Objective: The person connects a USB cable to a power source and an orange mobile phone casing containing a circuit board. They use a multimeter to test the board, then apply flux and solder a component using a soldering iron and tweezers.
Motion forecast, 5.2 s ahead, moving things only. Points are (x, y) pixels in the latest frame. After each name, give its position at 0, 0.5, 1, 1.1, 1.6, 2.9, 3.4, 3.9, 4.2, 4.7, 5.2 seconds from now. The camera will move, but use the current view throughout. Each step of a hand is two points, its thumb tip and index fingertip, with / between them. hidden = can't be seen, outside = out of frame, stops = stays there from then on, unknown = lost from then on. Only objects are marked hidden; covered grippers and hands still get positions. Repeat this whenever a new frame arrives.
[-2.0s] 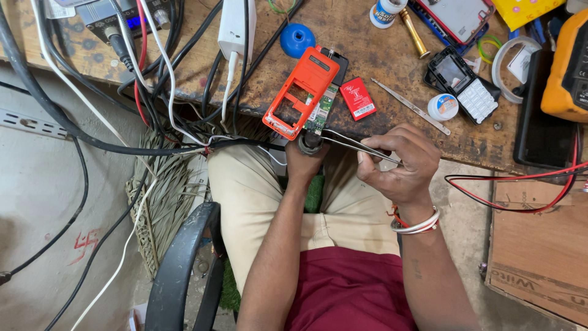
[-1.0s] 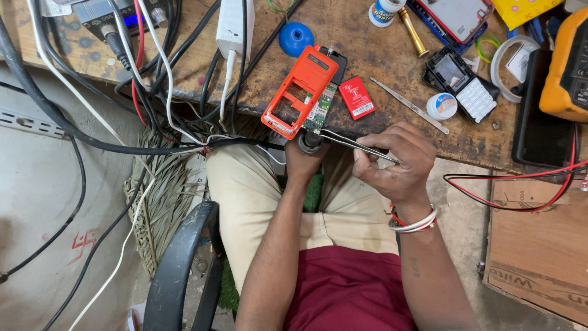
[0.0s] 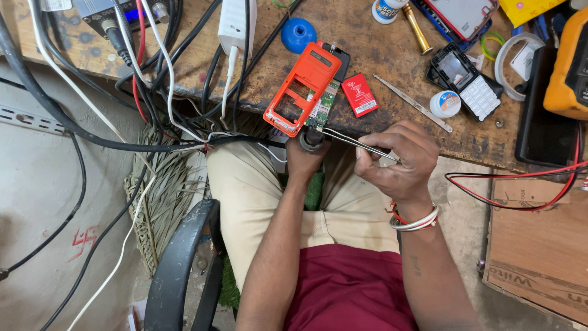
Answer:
curved-tip metal tweezers: (359, 144) (361, 144) (387, 140) (402, 145) (377, 151) (375, 150) (376, 150) (375, 152) (376, 154) stops
hot air gun handpiece: (311, 139) (312, 139) (314, 140) (314, 141) (319, 142) (321, 141) stops
left hand: (329, 141)/(319, 127) (329, 140)/(319, 127) (330, 142)/(319, 127) (331, 142)/(320, 127) (334, 144)/(324, 129) (338, 143)/(329, 131) stops
right hand: (359, 146)/(368, 141) (361, 146)/(370, 140) (383, 147)/(397, 137) (395, 151)/(408, 143) (371, 150)/(380, 139) (366, 146)/(375, 142) (368, 146)/(377, 141) (367, 147)/(378, 144) stops

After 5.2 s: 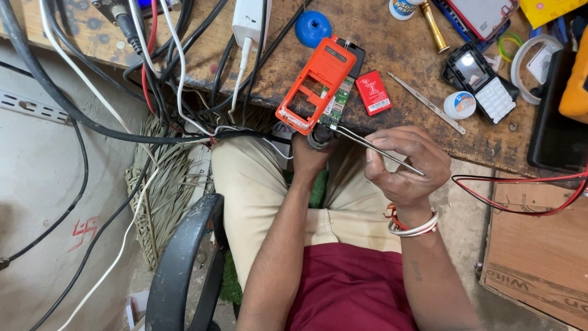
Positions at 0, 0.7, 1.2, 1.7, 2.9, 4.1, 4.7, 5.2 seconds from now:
curved-tip metal tweezers: (379, 150) (377, 149) (376, 151) (378, 152) (380, 152) (383, 166) (381, 170) (368, 160)
right hand: (370, 144)/(380, 142) (367, 144)/(380, 141) (366, 144)/(378, 142) (369, 145)/(380, 143) (370, 146)/(381, 145) (375, 159)/(386, 163) (369, 158)/(382, 162) (353, 154)/(372, 155)

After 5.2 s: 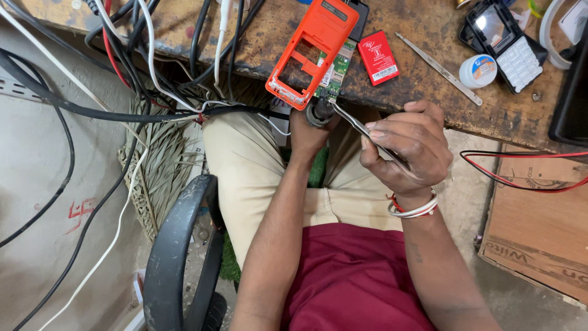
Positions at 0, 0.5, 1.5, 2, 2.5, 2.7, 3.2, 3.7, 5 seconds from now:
curved-tip metal tweezers: (374, 141) (373, 149) (366, 161) (361, 169) (363, 169) (362, 171) (363, 174) (364, 175) (516, 195)
hot air gun handpiece: (320, 112) (317, 114) (304, 131) (303, 133) (304, 133) (304, 134) (303, 135) (302, 136) (325, 152)
left hand: (341, 114)/(329, 97) (337, 117)/(325, 98) (322, 136)/(309, 114) (322, 139)/(309, 116) (322, 140)/(309, 120) (322, 140)/(310, 121) (321, 141)/(310, 123) (321, 142)/(309, 122) (334, 157)/(320, 146)
right hand: (361, 135)/(377, 136) (360, 138)/(374, 144) (358, 158)/(371, 154) (355, 164)/(369, 161) (356, 164)/(371, 162) (357, 167)/(372, 165) (357, 169)/(371, 166) (357, 171)/(373, 169) (551, 206)/(528, 207)

